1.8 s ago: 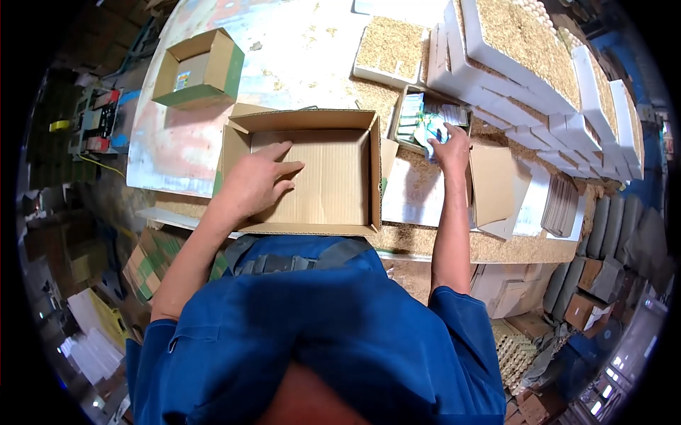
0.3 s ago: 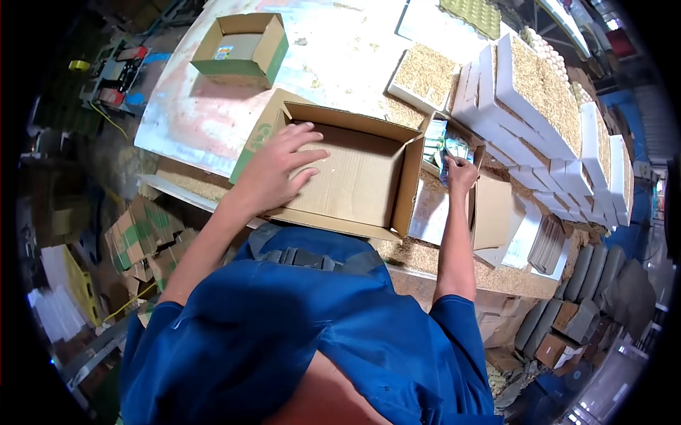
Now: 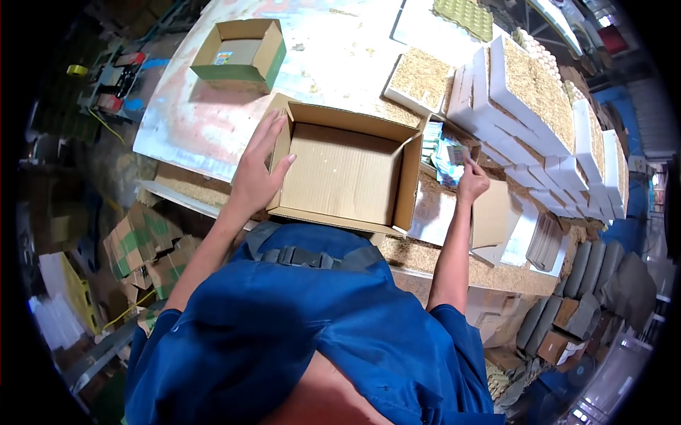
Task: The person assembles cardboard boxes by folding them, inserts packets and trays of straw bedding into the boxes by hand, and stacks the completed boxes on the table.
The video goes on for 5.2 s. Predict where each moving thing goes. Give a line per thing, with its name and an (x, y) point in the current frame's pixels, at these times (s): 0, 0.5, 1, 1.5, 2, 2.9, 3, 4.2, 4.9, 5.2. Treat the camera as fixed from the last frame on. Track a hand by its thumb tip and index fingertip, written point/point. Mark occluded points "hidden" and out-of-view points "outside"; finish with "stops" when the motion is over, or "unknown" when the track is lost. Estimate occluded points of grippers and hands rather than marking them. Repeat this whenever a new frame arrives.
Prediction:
open brown and green cardboard box: (345, 170) (342, 166) (358, 174) (356, 167) (343, 114) (244, 38) (248, 41) (263, 57) (252, 50) (253, 50)
small colourful printed packet: (456, 155) (398, 155) (246, 42) stops
left hand: (286, 158)/(289, 117) (286, 144)/(280, 117) (281, 155)/(288, 130) (291, 176)/(286, 138) (199, 74)/(187, 64) (193, 46)/(206, 55) (197, 48)/(208, 56) (220, 59)/(230, 62) (195, 69)/(204, 68) (268, 155)/(255, 133)
right hand: (468, 161)/(470, 157) (390, 157)/(394, 154) (428, 175)/(418, 168) (380, 187)/(394, 171) (359, 108)/(345, 111) (268, 25)/(262, 30) (273, 28)/(265, 32) (267, 69)/(284, 57) (307, 77)/(321, 68) (403, 191)/(417, 184)

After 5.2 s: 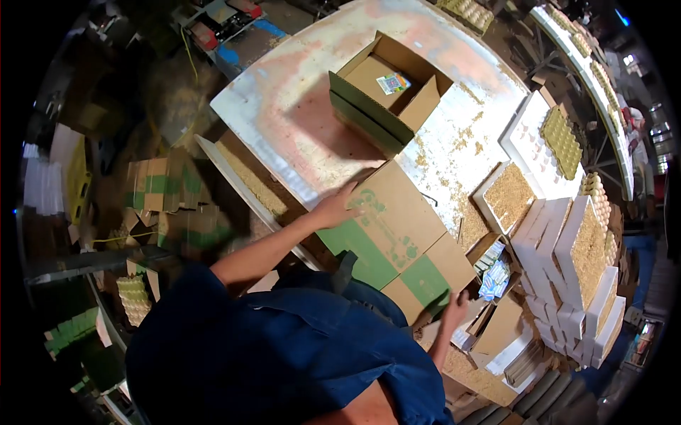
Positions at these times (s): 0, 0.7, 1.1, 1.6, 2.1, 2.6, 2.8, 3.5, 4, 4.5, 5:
grey cardboard sheets: hidden hidden hidden (344, 361) (344, 361) (330, 357) (323, 351) (334, 339) (342, 332) (342, 346) (368, 387)
left hand: (362, 210)/(356, 178) (368, 211)/(364, 203) (370, 216)/(364, 210) (361, 202)/(353, 204) (352, 188)/(344, 193) (333, 191)/(322, 190) (326, 212)/(316, 210) (324, 226)/(313, 226) (328, 230)/(316, 231) (343, 248)/(332, 250) (374, 220)/(363, 214)
right hand: (451, 291)/(462, 288) (471, 320)/(475, 316) (446, 366)/(448, 362) (315, 357)/(313, 354) (329, 363)/(329, 362) (328, 372)/(323, 384) (318, 364)/(314, 372) (326, 349)/(323, 349) (341, 339)/(329, 343) (341, 352)/(341, 351) (365, 400)/(364, 403)

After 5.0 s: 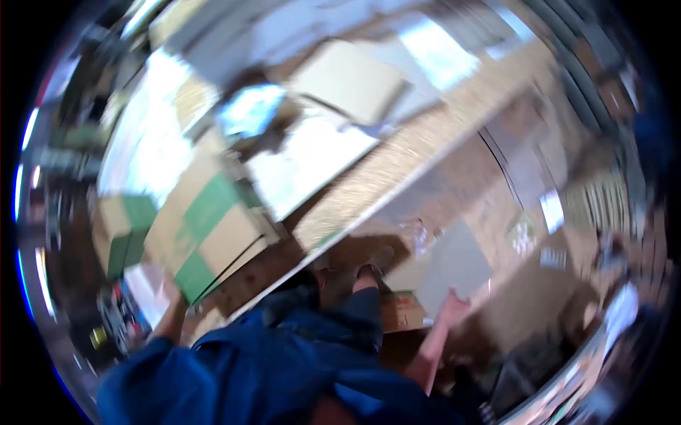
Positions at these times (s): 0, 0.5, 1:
grey cardboard sheets: (447, 271) (375, 71) (376, 64)
left hand: (177, 262)/(187, 263) (167, 272)/(179, 274) (166, 270)/(177, 266)
right hand: (456, 287)/(465, 287) (376, 88)/(383, 86) (388, 63)/(395, 63)

